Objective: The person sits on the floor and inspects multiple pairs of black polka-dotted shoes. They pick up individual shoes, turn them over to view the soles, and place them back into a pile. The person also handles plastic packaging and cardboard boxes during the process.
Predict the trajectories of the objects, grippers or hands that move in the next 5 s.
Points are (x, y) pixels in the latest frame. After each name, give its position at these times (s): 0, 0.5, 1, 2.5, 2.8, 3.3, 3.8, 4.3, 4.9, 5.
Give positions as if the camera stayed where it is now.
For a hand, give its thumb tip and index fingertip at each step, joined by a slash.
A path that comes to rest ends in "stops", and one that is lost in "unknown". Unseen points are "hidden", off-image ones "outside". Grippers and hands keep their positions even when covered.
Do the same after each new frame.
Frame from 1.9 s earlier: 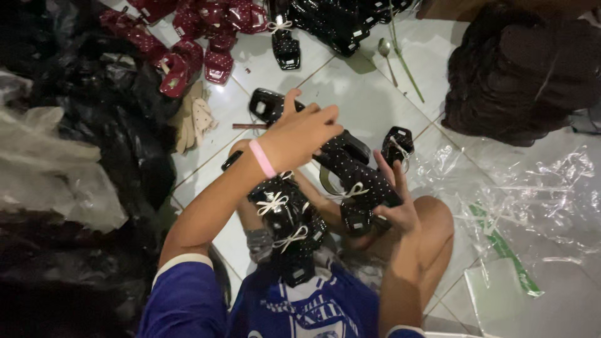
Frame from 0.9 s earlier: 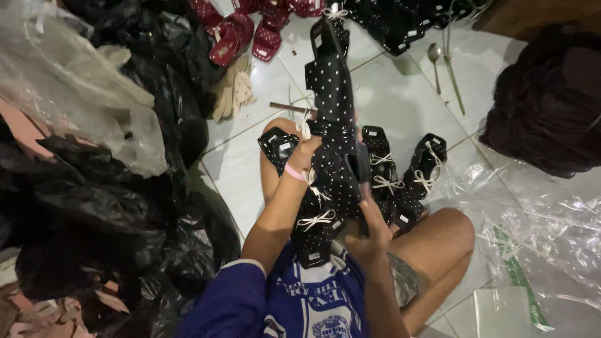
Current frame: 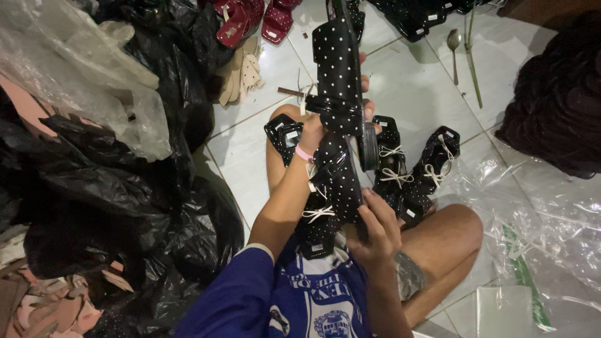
pair of black polka-dot shoes with white bows: (340, 120) (340, 125) (392, 145) (326, 112) (320, 113) (361, 159) (407, 208) (410, 191) (406, 193) (404, 195)
stacked bunch of black polka-dot shoes: (312, 192) (312, 192) (312, 192) (312, 192) (312, 192) (312, 192) (312, 192) (303, 186) (336, 160) (339, 151)
left hand: (326, 115)/(359, 55) (326, 126)/(365, 67) (378, 157)/(367, 97) (312, 76)/(278, 78) (310, 85)/(278, 84) (358, 169)/(354, 146) (332, 194)/(327, 176) (312, 209)/(309, 191) (335, 164)/(341, 158) (345, 143)/(347, 142)
right hand: (350, 218)/(363, 206) (337, 231)/(361, 183) (396, 191)/(395, 165) (374, 190)/(380, 177) (374, 186)/(376, 179) (384, 223)/(408, 202) (422, 224)/(422, 216) (420, 206)/(428, 197) (419, 208)/(429, 196) (419, 209)/(433, 199)

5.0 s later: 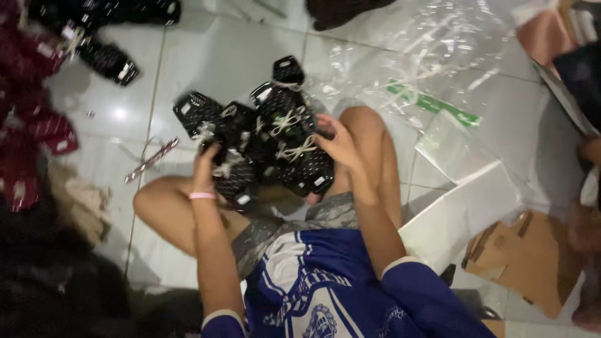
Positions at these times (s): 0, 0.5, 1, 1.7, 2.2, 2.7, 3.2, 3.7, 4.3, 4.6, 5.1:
pair of black polka-dot shoes with white bows: (293, 139) (305, 137) (305, 137) (288, 132) (272, 133) (232, 75) (473, 166) stops
plastic-wrapped cardboard pack of black shoes: hidden outside outside outside outside outside outside outside (514, 336) (525, 326) (541, 321)
left hand: (215, 147)/(218, 142) (231, 187)/(209, 179) (338, 188)/(335, 157) (297, 164)/(277, 152) (284, 136)/(258, 126) (232, 97)/(212, 86) (400, 147)/(401, 140) (464, 297)/(459, 279) (447, 312)/(487, 284) (436, 297)/(483, 258) (448, 292)/(492, 251)
right hand: (315, 136)/(317, 117) (439, 170)/(469, 173) (438, 232)/(466, 238) (374, 170)/(384, 161) (305, 153)/(305, 137) (478, 287)/(486, 287) outside outside outside outside outside

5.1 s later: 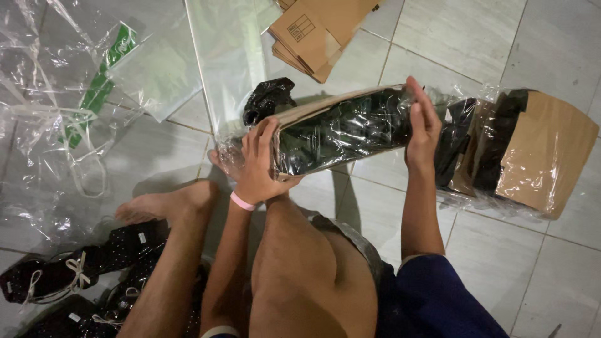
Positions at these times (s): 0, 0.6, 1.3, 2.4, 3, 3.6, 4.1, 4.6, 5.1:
plastic-wrapped cardboard pack of black shoes: (343, 130) (330, 126) (333, 149) (334, 178) (423, 92) stops
plastic-wrapped cardboard pack of black shoes: (537, 152) (537, 152) (537, 152) (537, 152) (537, 152) outside outside outside (580, 98)
left hand: (304, 173)/(273, 119) (285, 162)/(258, 109) (306, 189)/(296, 136) (254, 189)/(255, 145) (293, 136)/(290, 126) (522, 233)/(497, 189) (512, 219)/(487, 155) (500, 187)/(504, 125) (496, 169)/(495, 125)
right hand: (414, 102)/(415, 78) (397, 139)/(405, 103) (372, 160)/(379, 128) (408, 154)/(399, 141) (463, 196)/(503, 175) outside (526, 177)/(508, 167) (470, 118)/(448, 110) (454, 102)/(437, 96)

